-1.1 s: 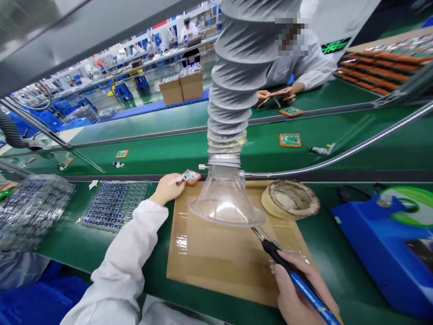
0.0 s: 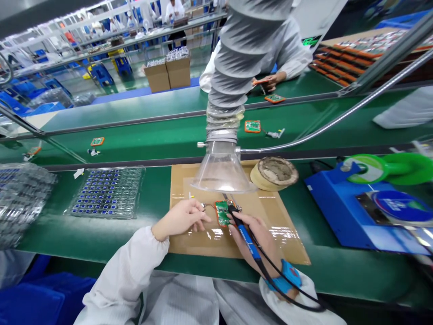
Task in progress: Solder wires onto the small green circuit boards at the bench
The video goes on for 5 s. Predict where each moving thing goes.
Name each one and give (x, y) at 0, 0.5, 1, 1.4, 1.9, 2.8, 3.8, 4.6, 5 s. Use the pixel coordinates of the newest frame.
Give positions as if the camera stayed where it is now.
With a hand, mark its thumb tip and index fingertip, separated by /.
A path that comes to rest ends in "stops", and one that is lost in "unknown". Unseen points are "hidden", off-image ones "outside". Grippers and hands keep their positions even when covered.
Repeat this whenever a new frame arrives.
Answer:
blue and black soldering iron: (244, 233) (245, 225) (246, 227) (252, 233) (279, 245) (271, 246) (273, 247) (304, 250) (313, 226)
green circuit board in orange case: (224, 213) (227, 207) (224, 207) (225, 209) (227, 211) (228, 214) (227, 215) (227, 215) (213, 213)
left hand: (208, 213)/(202, 213) (227, 221)/(216, 223) (218, 215)/(216, 220) (212, 211)/(214, 216) (210, 214)/(211, 218) (212, 214)/(213, 220) (212, 214)/(213, 220) (211, 214)/(212, 220) (201, 205)/(199, 208)
right hand: (229, 225)/(230, 212) (224, 216)/(228, 209) (226, 217)/(230, 209) (234, 222)/(237, 212) (258, 233)/(258, 229) (252, 236)/(252, 233) (251, 235)/(252, 233) (280, 235)/(282, 232) (287, 209)/(299, 201)

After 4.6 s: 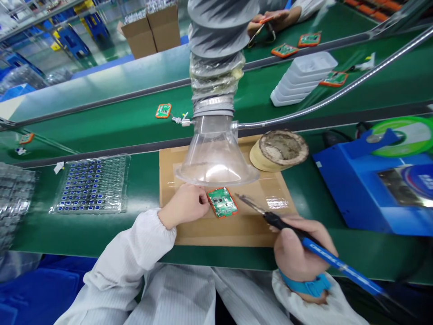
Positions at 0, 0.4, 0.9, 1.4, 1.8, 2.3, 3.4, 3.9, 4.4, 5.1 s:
blue and black soldering iron: (308, 243) (320, 214) (313, 216) (312, 222) (306, 228) (233, 229) (239, 236) (241, 225) stops
green circuit board in orange case: (222, 201) (208, 205) (116, 117) (31, 135) stops
green circuit board in orange case: (164, 111) (164, 111) (164, 111) (160, 126) (198, 204) (206, 207) (206, 207) (205, 203) (206, 200) (208, 198)
left hand: (204, 204)/(205, 210) (192, 196)/(190, 199) (143, 124)/(142, 122) (152, 139)/(148, 141) (190, 194)/(186, 198) (104, 195)/(108, 195) (157, 201)/(156, 203) (211, 217)/(209, 219) (210, 212)/(210, 214) (205, 204)/(204, 208)
right hand: (280, 226)/(283, 222) (290, 195)/(306, 185) (284, 203)/(302, 194) (283, 206)/(297, 197) (276, 215)/(287, 204) (219, 225)/(217, 208) (223, 226)/(224, 212) (215, 215)/(225, 202) (215, 210)/(225, 201) (216, 210)/(224, 201)

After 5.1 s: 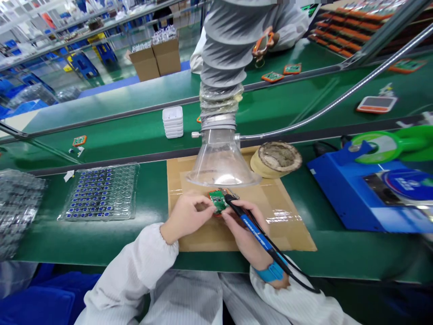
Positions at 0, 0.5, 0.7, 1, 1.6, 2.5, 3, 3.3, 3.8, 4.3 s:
blue and black soldering iron: (250, 226) (268, 235) (264, 233) (262, 233) (262, 235) (276, 231) (293, 230) (291, 230) (293, 226) (290, 229)
green circuit board in orange case: (219, 200) (220, 200) (221, 200) (220, 201) (220, 201) (220, 200) (193, 194) (182, 129) (175, 113) (175, 113)
green circuit board in orange case: (199, 119) (199, 119) (199, 119) (199, 119) (199, 119) (199, 119) (199, 119) (199, 119) (145, 126) (174, 172)
left hand: (215, 207)/(214, 212) (207, 201)/(206, 207) (206, 201)/(205, 207) (204, 201)/(204, 206) (204, 201)/(203, 206) (204, 201)/(204, 206) (187, 192)/(181, 193) (167, 143)/(168, 144) (157, 140)/(153, 134) (164, 184)/(165, 187)
right hand: (225, 213)/(233, 205) (246, 222)/(245, 217) (241, 221)/(241, 217) (240, 220)/(239, 217) (239, 222)/(240, 217) (250, 218)/(251, 214) (269, 217)/(271, 213) stops

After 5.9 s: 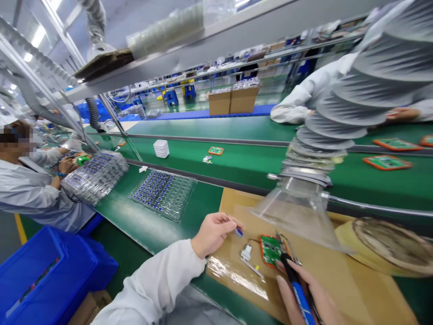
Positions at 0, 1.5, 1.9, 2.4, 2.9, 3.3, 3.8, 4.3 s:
blue and black soldering iron: hidden (312, 280) (351, 314) (354, 318) (329, 303) (327, 301) (330, 305) (328, 305)
green circuit board in orange case: hidden (279, 243) (288, 242) (286, 238) (283, 234) stops
left hand: (237, 225)/(231, 228) (280, 268)/(278, 269) (259, 247)/(258, 252) (253, 239)/(252, 244) stops

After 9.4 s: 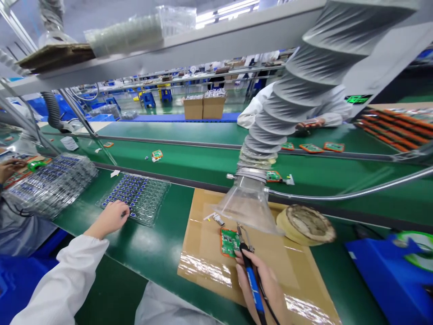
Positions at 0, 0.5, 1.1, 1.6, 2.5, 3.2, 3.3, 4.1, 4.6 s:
blue and black soldering iron: (252, 278) (257, 279) (264, 279) (263, 275) (270, 287) (268, 286) (268, 287) (270, 289) (281, 294)
left hand: (127, 215)/(127, 219) (158, 209)/(158, 211) (238, 259)/(233, 266) (232, 254)/(231, 259) (218, 238)/(216, 242) stops

